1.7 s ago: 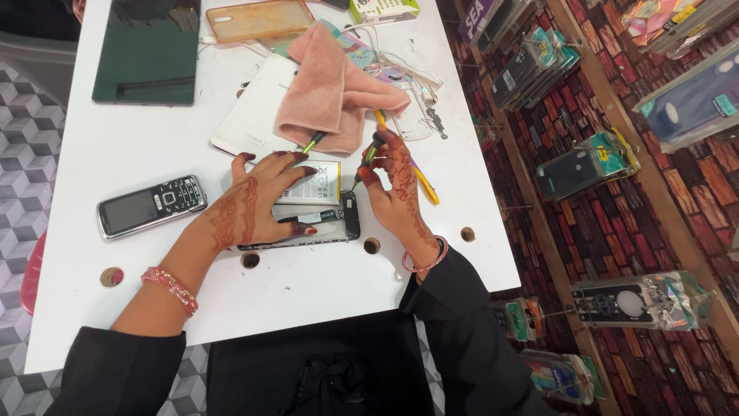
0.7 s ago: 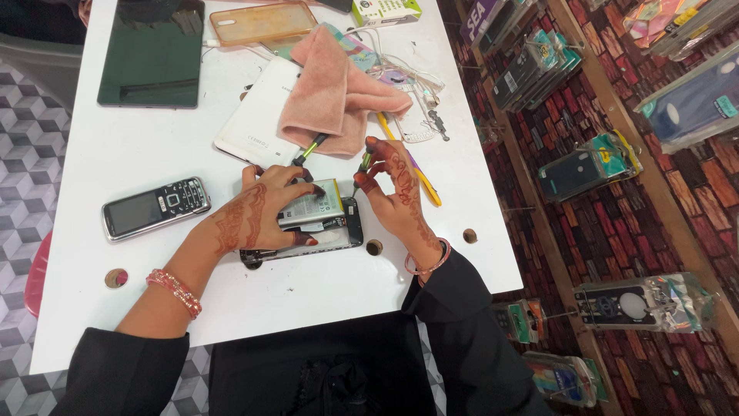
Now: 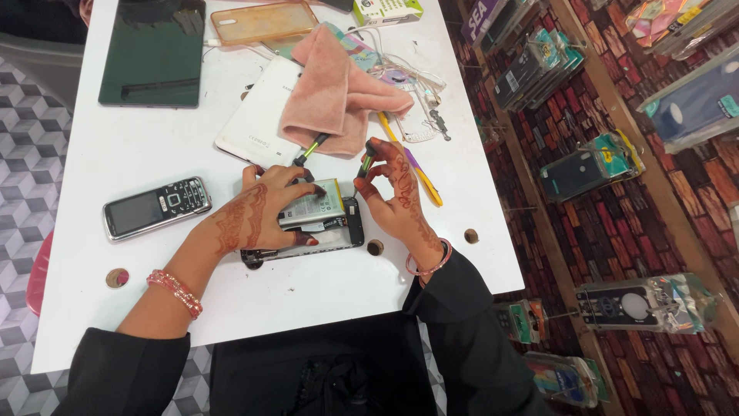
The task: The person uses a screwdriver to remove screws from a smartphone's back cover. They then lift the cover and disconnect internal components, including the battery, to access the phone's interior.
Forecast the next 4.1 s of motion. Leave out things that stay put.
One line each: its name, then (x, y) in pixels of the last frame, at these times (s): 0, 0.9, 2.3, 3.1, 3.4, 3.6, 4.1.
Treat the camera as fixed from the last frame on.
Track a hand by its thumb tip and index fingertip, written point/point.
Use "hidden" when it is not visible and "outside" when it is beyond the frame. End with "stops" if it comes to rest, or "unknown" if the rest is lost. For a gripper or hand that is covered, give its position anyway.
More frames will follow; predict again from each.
left hand: (311, 249)/(318, 197) (315, 217)/(316, 193) (337, 245)/(345, 208) (332, 237)/(340, 206) (335, 235)/(342, 206) (333, 236)/(341, 206) (328, 236)/(342, 207)

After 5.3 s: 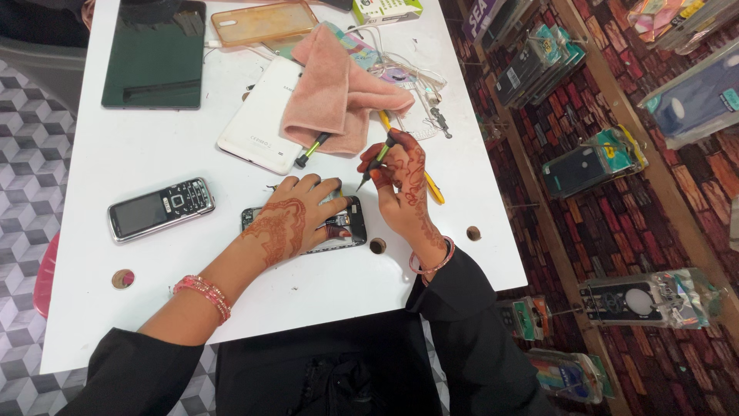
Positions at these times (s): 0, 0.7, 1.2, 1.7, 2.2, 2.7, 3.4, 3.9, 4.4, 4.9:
black and green precision screwdriver: (376, 159) (387, 151) (373, 178) (373, 182) (366, 187) (371, 200) (372, 192) stops
opened black smartphone: (305, 229) (304, 229) (298, 219) stops
white phone battery with yellow edges: (320, 202) (322, 200) (304, 184) stops
left hand: (333, 236)/(343, 205) (339, 240)/(344, 206) (338, 245)/(347, 219) (333, 241)/(346, 216) (334, 242)/(344, 217) (335, 244)/(343, 219) (332, 241)/(352, 228) (338, 241)/(350, 230) (338, 242)/(350, 230) (342, 242)/(353, 223)
right hand: (375, 174)/(393, 134) (378, 161)/(416, 125) (368, 179)/(392, 153) (367, 184)/(389, 159) (358, 195)/(375, 166) (373, 203)/(381, 188) (374, 197)/(383, 185) (377, 194)/(382, 177) (374, 192)/(381, 172) (373, 189)/(375, 172)

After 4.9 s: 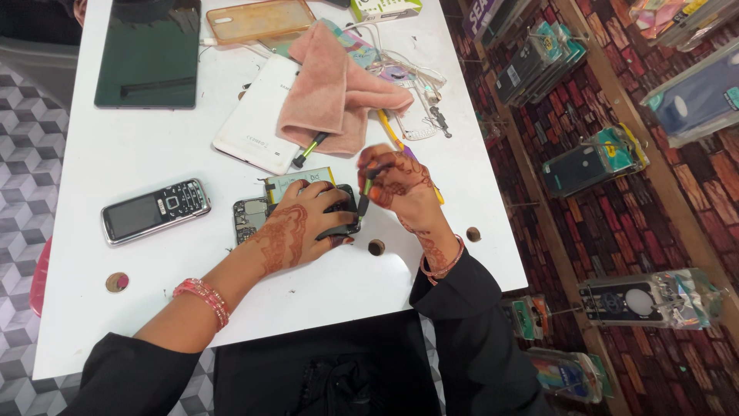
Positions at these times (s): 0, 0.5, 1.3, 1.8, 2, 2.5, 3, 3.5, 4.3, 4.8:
black and green precision screwdriver: (366, 191) (364, 198) (369, 199) (373, 196) (392, 181) (418, 159) stops
left hand: (340, 243)/(351, 224) (345, 242)/(350, 226) (356, 231)/(352, 218) (345, 233)/(349, 224) (343, 237)/(350, 222) (354, 234)/(357, 220) (354, 240)/(365, 221) (357, 235)/(367, 220) (351, 228)/(354, 216) (351, 210)/(352, 199)
right hand: (371, 191)/(373, 173) (369, 204)/(370, 189) (372, 202)/(369, 183) (375, 201)/(377, 182) (400, 176)/(406, 145) (431, 146)/(439, 121) stops

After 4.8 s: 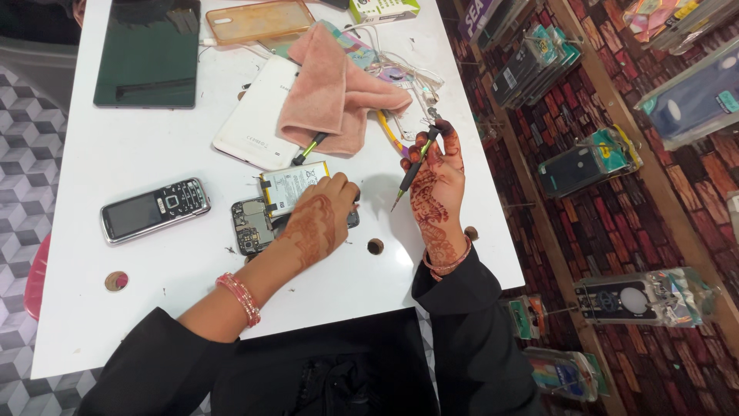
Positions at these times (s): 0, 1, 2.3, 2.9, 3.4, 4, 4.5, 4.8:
black and green precision screwdriver: (418, 159) (414, 150) (377, 157) (354, 166) (349, 191) (355, 203) (392, 167) (406, 170)
opened black smartphone: (294, 220) (298, 215) (297, 216) (300, 214) (307, 218) (314, 221) stops
white phone battery with yellow edges: (297, 186) (297, 186) (312, 186) (314, 175) (310, 162) (314, 169) (307, 170) (310, 164)
left hand: (350, 210)/(352, 199) (357, 197)/(362, 188) (310, 225)/(319, 153) (305, 159)/(319, 143) (293, 144)/(312, 127) (318, 144)/(312, 137) (297, 185)/(266, 158) (291, 155)/(275, 147)
right hand: (431, 145)/(437, 123) (423, 138)/(432, 126) (367, 164)/(381, 133) (337, 218)/(342, 145) (349, 212)/(332, 164) (354, 211)/(344, 182) (380, 168)/(374, 157) (381, 153)/(384, 152)

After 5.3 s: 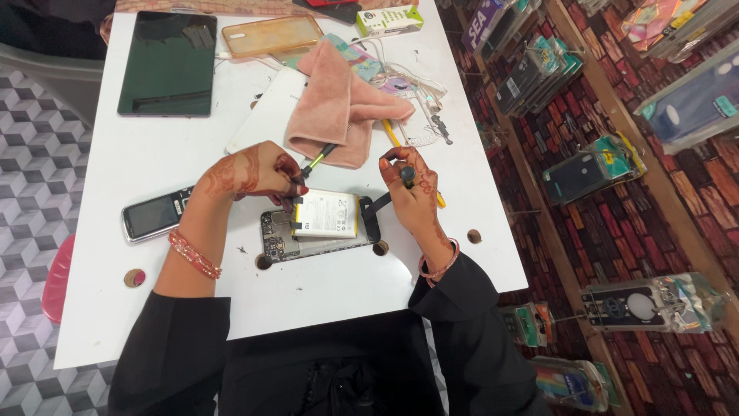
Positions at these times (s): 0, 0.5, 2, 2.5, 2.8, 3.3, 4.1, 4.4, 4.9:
black and green precision screwdriver: (408, 179) (399, 180) (381, 182) (354, 211) (353, 211) (351, 212) (338, 220) (336, 231) (326, 204)
white phone battery with yellow edges: (326, 214) (331, 226) (332, 236) (325, 236) (326, 238) (323, 237) (316, 239) (311, 241) (312, 228)
left hand: (301, 192)/(298, 193) (292, 215)/(296, 200) (307, 235)/(293, 211) (278, 235)/(282, 209) (277, 241)/(284, 204) (272, 224)/(282, 205) (288, 252)/(282, 218) (279, 246)/(285, 213) (288, 215)/(295, 196)
right hand: (384, 164)/(386, 162) (377, 170)/(380, 168) (361, 186)/(370, 163) (339, 244)/(338, 209) (337, 240)/(337, 210) (336, 238)/(338, 211) (327, 239)/(332, 219) (324, 237)/(332, 226) (316, 209)/(315, 215)

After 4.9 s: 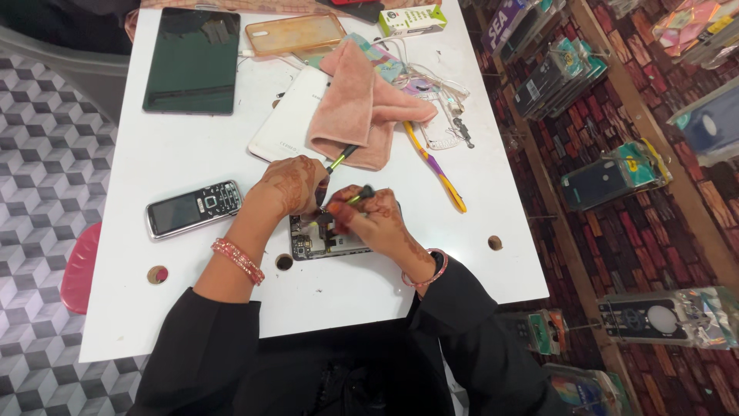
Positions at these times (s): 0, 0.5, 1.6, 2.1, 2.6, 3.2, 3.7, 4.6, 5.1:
black and green precision screwdriver: (348, 201) (342, 218) (347, 259) (348, 261) (346, 264) (371, 233) (395, 201) (400, 181) (418, 155)
left hand: (308, 211)/(315, 192) (307, 231)/(303, 195) (311, 231)/(305, 198) (317, 227)/(300, 200) (325, 233)/(294, 211) (321, 217)/(296, 210) (335, 230)/(295, 212) (368, 214)/(344, 200) (358, 186)/(344, 188)
right hand: (338, 206)/(336, 212) (329, 217)/(328, 220) (323, 270)/(329, 256) (324, 270)/(334, 260) (321, 270)/(316, 263) (331, 224)/(333, 214) (383, 173)/(381, 156) (414, 151)/(392, 176) (418, 149)/(404, 150)

